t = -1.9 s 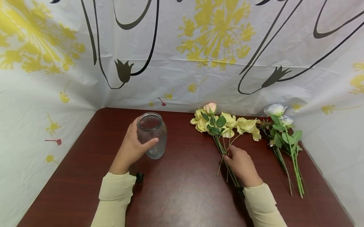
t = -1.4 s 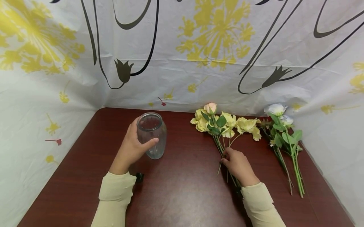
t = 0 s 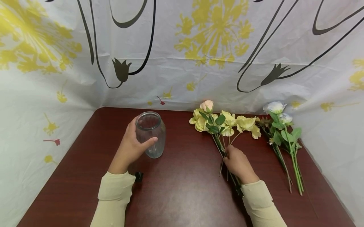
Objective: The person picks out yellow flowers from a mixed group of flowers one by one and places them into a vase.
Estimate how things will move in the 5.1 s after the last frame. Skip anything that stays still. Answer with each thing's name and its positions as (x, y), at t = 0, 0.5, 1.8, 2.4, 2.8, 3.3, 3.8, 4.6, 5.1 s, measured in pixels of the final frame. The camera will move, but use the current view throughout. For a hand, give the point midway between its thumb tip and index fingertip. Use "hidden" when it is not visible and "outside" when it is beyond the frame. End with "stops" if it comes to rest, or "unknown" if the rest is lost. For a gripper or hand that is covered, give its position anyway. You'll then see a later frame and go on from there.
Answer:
clear glass vase: (151, 134) (151, 134) (151, 134) (151, 134) (153, 136) (155, 139) (158, 143) stops
peach rose with leaves: (215, 125) (233, 119) (290, 130) (287, 129) stops
yellow flower: (245, 125) (245, 125) (245, 125) (245, 125) (245, 125) (245, 125) (245, 125) (245, 126) (238, 114)
right hand: (229, 156) (243, 150) (302, 161) (297, 152) (268, 144) (250, 144) (244, 141) (236, 147) (238, 141)

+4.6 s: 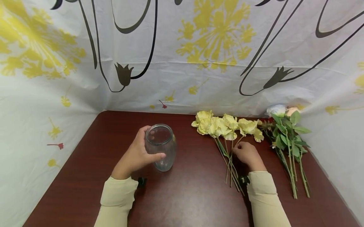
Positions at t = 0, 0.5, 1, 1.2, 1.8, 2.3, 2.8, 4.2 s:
clear glass vase: (161, 148) (161, 148) (161, 147) (162, 147) (172, 152) stops
yellow flower: (248, 129) (240, 117) (248, 102) (253, 102) (256, 101) (284, 100) (296, 99) (320, 128)
right hand: (239, 151) (240, 145) (240, 139) (239, 137) (243, 135) (248, 132) (252, 123) (252, 126)

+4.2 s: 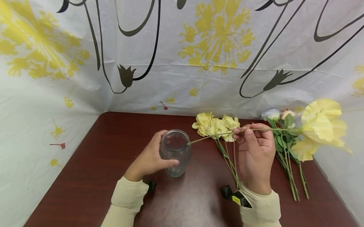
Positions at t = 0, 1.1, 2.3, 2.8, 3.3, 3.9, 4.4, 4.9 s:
yellow flower: (317, 129) (261, 127) (259, 131) (252, 127) (253, 127) (243, 128) (235, 130) (200, 116)
right hand: (252, 128) (208, 136) (222, 132) (224, 129) (220, 130) (208, 134) (201, 136) (195, 140)

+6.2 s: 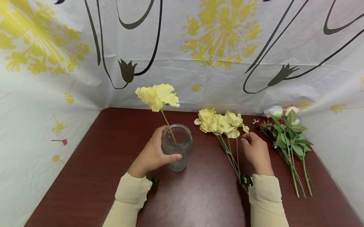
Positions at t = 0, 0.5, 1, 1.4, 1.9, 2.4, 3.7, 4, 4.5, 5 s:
yellow flower: (235, 121) (235, 121) (236, 122) (242, 114) (261, 107) (261, 104) (269, 109) (277, 106) (292, 106) (324, 120)
right hand: (246, 137) (239, 148) (238, 149) (241, 143) (248, 132) (246, 132) (250, 129) (255, 124) (261, 121) (273, 125)

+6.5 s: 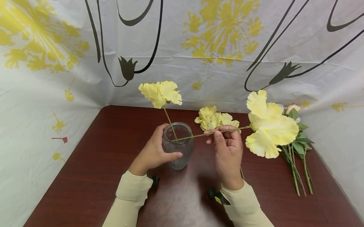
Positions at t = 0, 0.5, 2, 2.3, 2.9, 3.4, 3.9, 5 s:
yellow flower: (268, 125) (255, 125) (202, 118) stops
right hand: (221, 130) (209, 133) (211, 135) (227, 134) (229, 148) (230, 149) (232, 150) (233, 152)

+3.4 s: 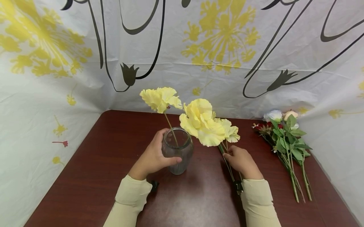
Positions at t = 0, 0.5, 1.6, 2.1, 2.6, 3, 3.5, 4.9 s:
yellow flower: (230, 132) (230, 132) (230, 132) (228, 125) (234, 123) (235, 125) (236, 133) (236, 128)
yellow flower with green leaf: hidden hidden hidden (216, 121) (216, 113) (219, 111) (219, 118) (219, 118)
right hand: (229, 155) (231, 156) (232, 158) (235, 154) (241, 151) (241, 151) stops

